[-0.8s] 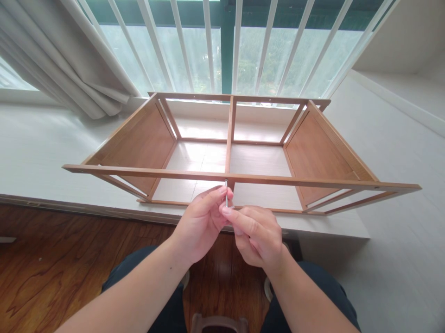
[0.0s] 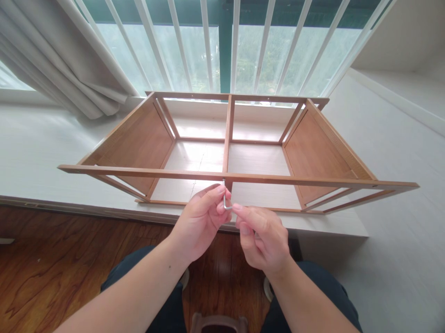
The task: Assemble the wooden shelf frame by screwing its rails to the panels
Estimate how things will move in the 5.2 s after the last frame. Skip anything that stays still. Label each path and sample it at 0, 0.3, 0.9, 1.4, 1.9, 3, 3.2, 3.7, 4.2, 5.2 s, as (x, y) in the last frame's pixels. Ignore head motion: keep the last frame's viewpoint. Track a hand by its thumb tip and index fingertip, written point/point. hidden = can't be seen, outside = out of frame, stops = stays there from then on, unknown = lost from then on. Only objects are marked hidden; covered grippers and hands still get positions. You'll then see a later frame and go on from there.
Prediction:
right hand: (243, 225)/(230, 209) (243, 222)/(226, 219) (242, 226)/(227, 216) (237, 224)/(222, 209) (237, 223)/(222, 214) (233, 226)/(216, 213) (231, 225)/(214, 210) (237, 221)/(221, 209) (240, 222)/(230, 206) (236, 222)/(221, 209)

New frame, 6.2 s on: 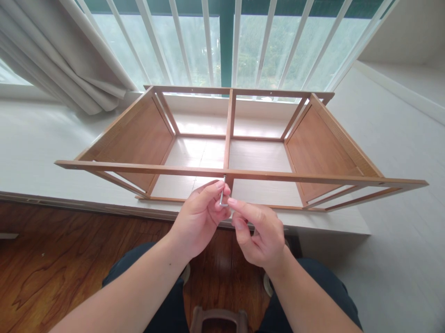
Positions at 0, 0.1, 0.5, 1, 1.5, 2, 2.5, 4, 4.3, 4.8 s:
right hand: (239, 221)/(227, 203) (237, 223)/(224, 204) (235, 222)/(217, 206) (242, 221)/(222, 206) (240, 223)/(226, 206) (234, 227)/(213, 212) (236, 221)/(218, 207) (240, 220)/(219, 205) (242, 221)/(227, 200) (237, 225)/(219, 207)

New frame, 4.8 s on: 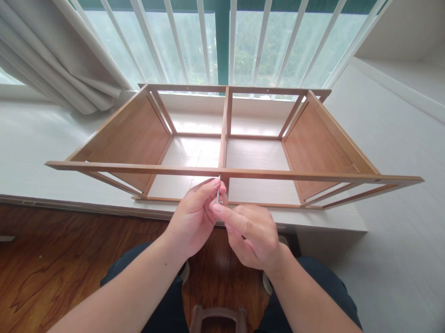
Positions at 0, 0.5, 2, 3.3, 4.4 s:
right hand: (233, 225)/(212, 207) (230, 217)/(206, 203) (231, 221)/(206, 206) (236, 217)/(220, 207) (225, 219)/(201, 207)

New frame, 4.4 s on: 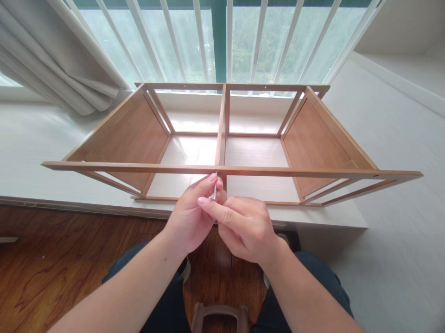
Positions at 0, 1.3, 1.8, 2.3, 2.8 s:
left hand: (223, 176)/(217, 186) (221, 176)/(219, 190) (221, 175)/(216, 192) (221, 176)/(212, 196) (220, 176)/(216, 192)
right hand: (222, 217)/(197, 205) (206, 196)/(221, 218) (209, 194)/(227, 223) (207, 193)/(225, 221) (212, 194)/(223, 222)

